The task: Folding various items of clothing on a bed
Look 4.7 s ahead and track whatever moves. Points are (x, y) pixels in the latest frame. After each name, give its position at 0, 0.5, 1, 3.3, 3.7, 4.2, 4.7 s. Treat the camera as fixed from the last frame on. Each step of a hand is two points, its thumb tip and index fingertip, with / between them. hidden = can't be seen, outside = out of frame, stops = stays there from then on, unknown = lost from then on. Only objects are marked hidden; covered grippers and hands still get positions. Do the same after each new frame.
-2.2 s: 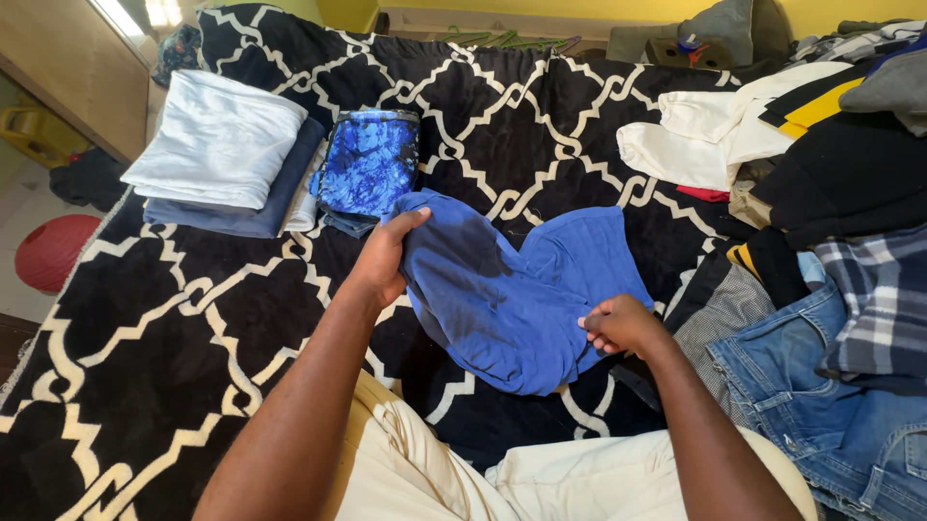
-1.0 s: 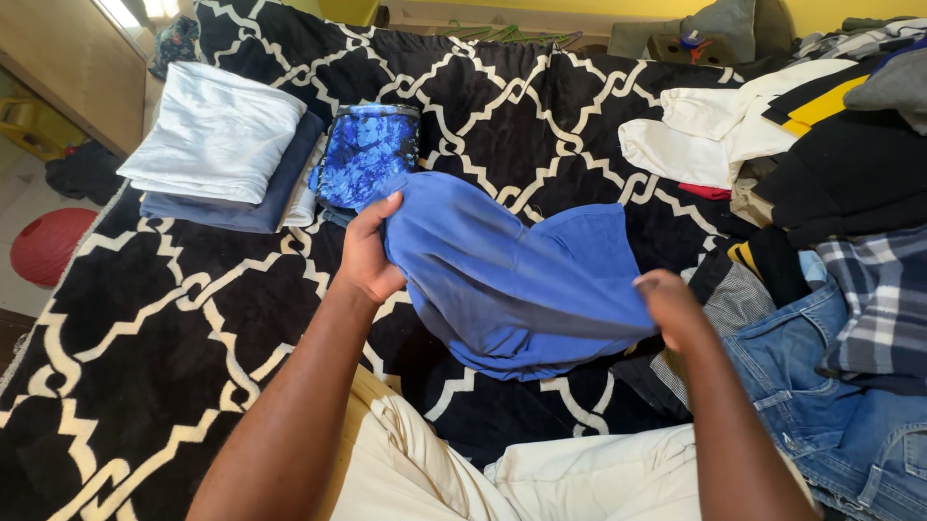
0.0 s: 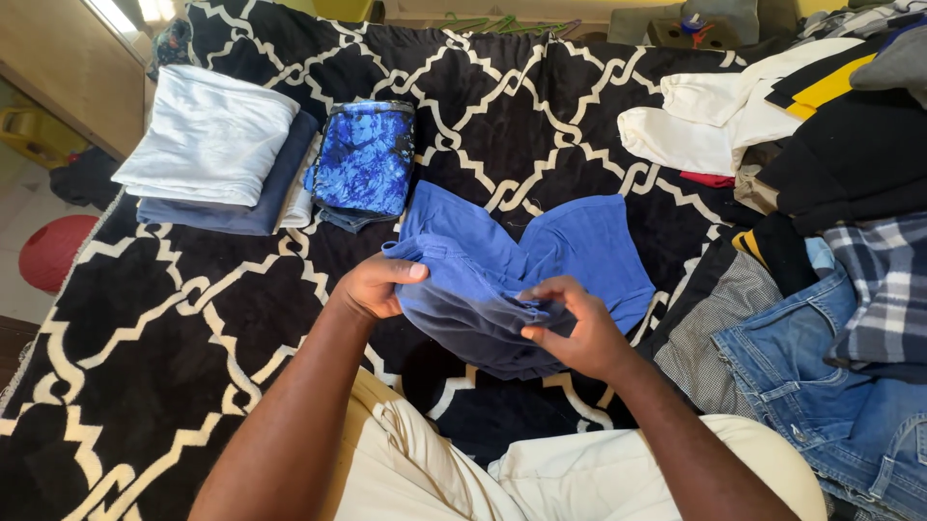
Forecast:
plain blue garment: (514, 282) (511, 284) (489, 285) outside (552, 341) (539, 358) (532, 334)
left hand: (425, 272)/(450, 260) (420, 282)/(451, 265) (361, 219)/(402, 182) unknown
right hand: (523, 330)/(537, 296) (555, 322)/(537, 302) (593, 298)/(586, 296) unknown

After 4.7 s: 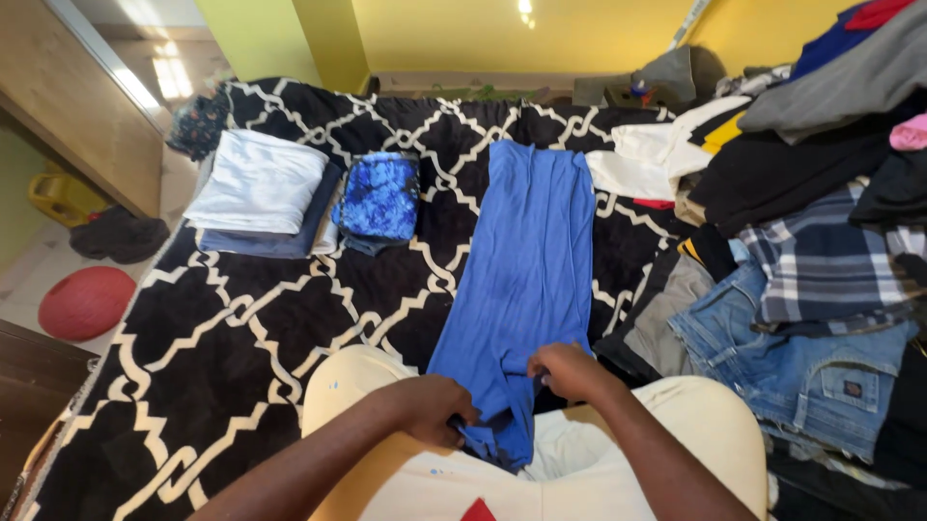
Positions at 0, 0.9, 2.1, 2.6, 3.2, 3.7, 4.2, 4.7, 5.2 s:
plain blue garment: (521, 297) (523, 280) (522, 275) (522, 276) (524, 253) (521, 250) (523, 253) (517, 270) (518, 275)
left hand: (457, 443)/(470, 430) (521, 352)/(503, 334) (540, 367)/(543, 359) (473, 348)/(469, 339) (501, 336)/(492, 320) (504, 336)/(494, 325) (490, 316)/(484, 311) (449, 336)/(435, 336) (445, 352)/(436, 359)
right hand: (544, 378)/(530, 375) (548, 361)/(542, 343) (582, 348)/(562, 335) (567, 275)/(563, 262) (557, 175)/(570, 177) (576, 169)/(584, 162) (592, 177)/(599, 155) (505, 321)/(496, 319) (512, 417)/(468, 376)

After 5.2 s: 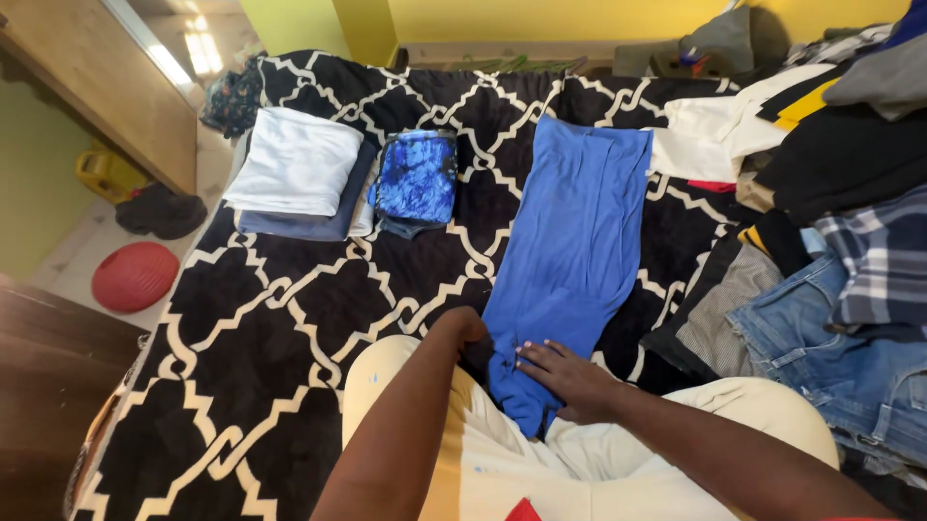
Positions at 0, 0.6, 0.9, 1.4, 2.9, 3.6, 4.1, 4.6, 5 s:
plain blue garment: (568, 263) (571, 263) (572, 267) (576, 263) (580, 241) (579, 238) (580, 234) (579, 239) (575, 241)
left hand: (487, 341)/(477, 347) (495, 285)/(487, 283) (492, 374)/(488, 362) (517, 349)/(524, 344) (515, 239)/(501, 233) (525, 264)/(528, 251) (539, 244)/(532, 219) (548, 231)/(541, 231) (522, 227)/(510, 219)
right hand: (560, 412)/(515, 369) (563, 383)/(531, 372) (571, 385)/(533, 375) (599, 368)/(572, 348) (622, 280)/(620, 270) (603, 258)/(608, 250) (631, 242)/(641, 234) (608, 258)/(610, 244) (599, 270)/(616, 243)

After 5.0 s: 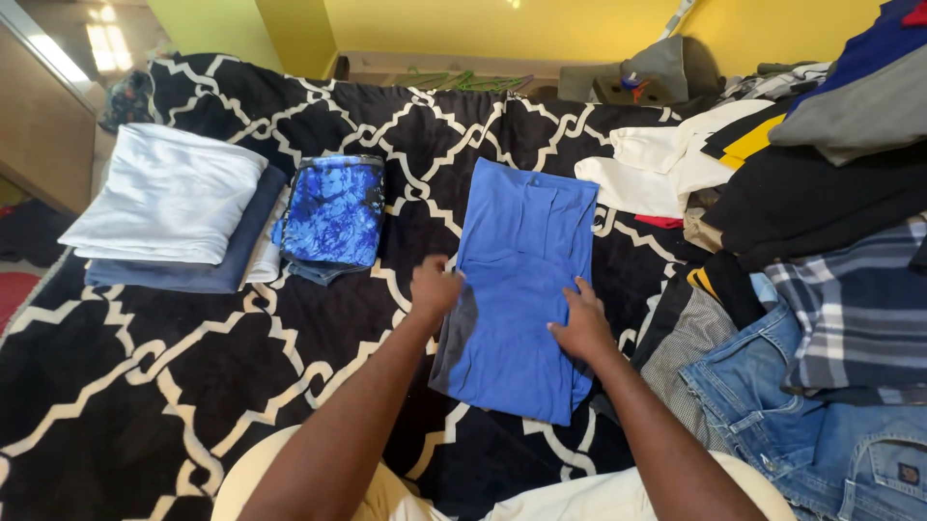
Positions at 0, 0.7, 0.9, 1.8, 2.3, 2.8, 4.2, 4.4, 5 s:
plain blue garment: (521, 289) (528, 292) (531, 299) (525, 401) (531, 343) (530, 344) (530, 339) (533, 335) (537, 324)
left hand: (461, 274)/(448, 262) (458, 367)/(446, 352) (461, 376)/(447, 359) (434, 454)/(447, 414) (441, 316)/(430, 301) (472, 326)/(456, 309) (492, 320)/(491, 309) (497, 316)/(501, 312) (492, 291)/(509, 293)
right hand: (549, 323)/(566, 291) (564, 384)/(579, 369) (524, 427)/(531, 382) (578, 508)/(555, 491) (592, 304)/(615, 289) (577, 305)/(590, 283) (562, 319)/(570, 320) (562, 317)/(558, 315) (581, 300)/(572, 293)

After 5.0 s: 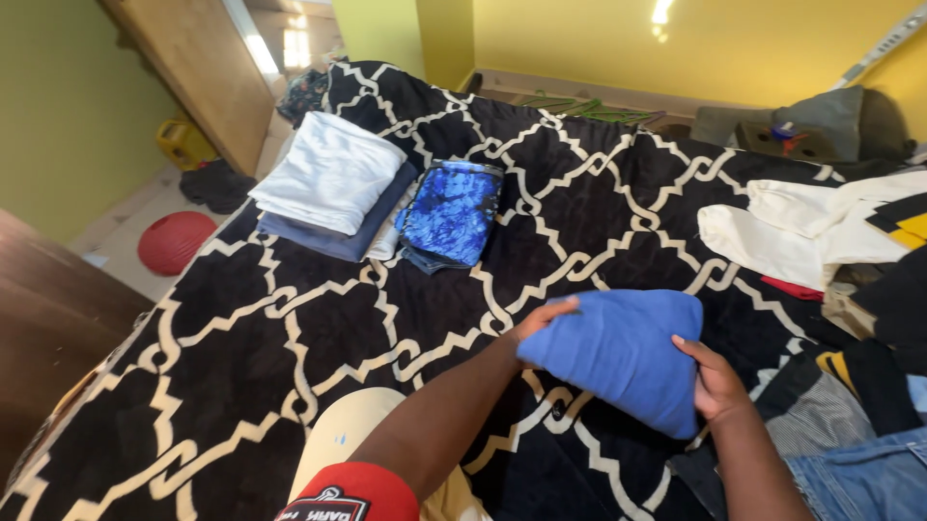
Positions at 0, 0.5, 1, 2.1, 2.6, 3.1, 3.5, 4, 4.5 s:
plain blue garment: (620, 355) (615, 361) (613, 352) (358, 105) (320, 162) (322, 171) (323, 173) (320, 184) (319, 171)
left hand: (581, 308)/(597, 315) (584, 336)/(597, 349) (587, 312)/(607, 324) (318, 92)/(345, 69) (297, 192)/(305, 174) (278, 220)/(277, 204) (306, 152)/(291, 133) (377, 157)/(338, 135) (356, 147)/(337, 139)
right hand: (674, 344)/(664, 334) (652, 354)/(658, 340) (655, 347)/(652, 333) (623, 349)/(618, 332) (619, 345)/(611, 331) (616, 350)/(608, 336) (618, 353)/(609, 340) (625, 363)/(619, 347) (611, 356)/(605, 345)

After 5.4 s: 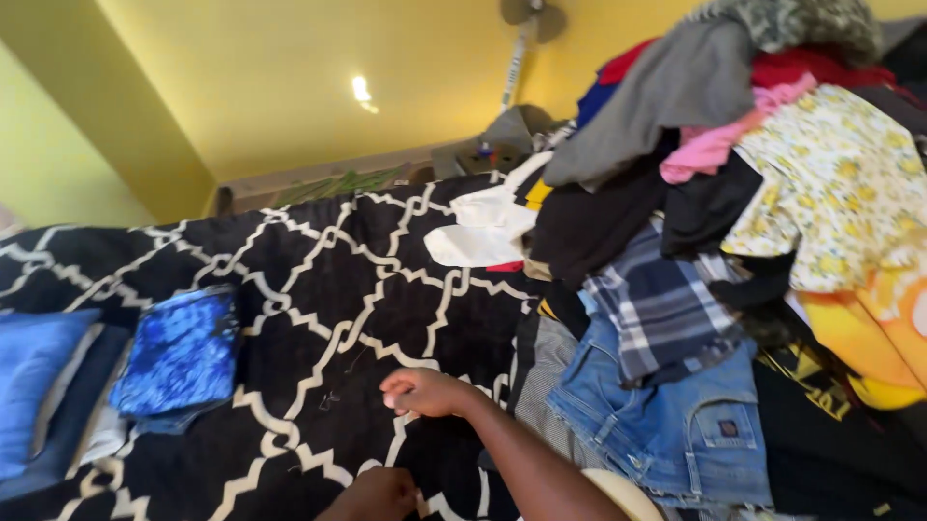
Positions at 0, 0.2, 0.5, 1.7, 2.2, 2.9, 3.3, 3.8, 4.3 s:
small pink garment with cartoon print: (720, 139) (720, 139) (720, 139) (636, 141) (416, 399) (408, 412) (395, 405) (385, 415) (368, 402)
left hand: (410, 498)/(411, 500) (409, 499)/(412, 497) (404, 487)/(406, 488) (386, 499)/(392, 510) (357, 399)/(350, 410) (341, 397)/(349, 387) (320, 368)/(334, 370) (330, 385)/(319, 360) (280, 372)/(276, 366)
right hand: (388, 401)/(384, 392) (386, 396)/(381, 388) (407, 380)/(400, 367) (568, 209)/(566, 200) (346, 473)/(333, 463) (393, 399)/(405, 370) (349, 425)/(359, 392) (388, 390)/(383, 376) (403, 363)/(395, 353)

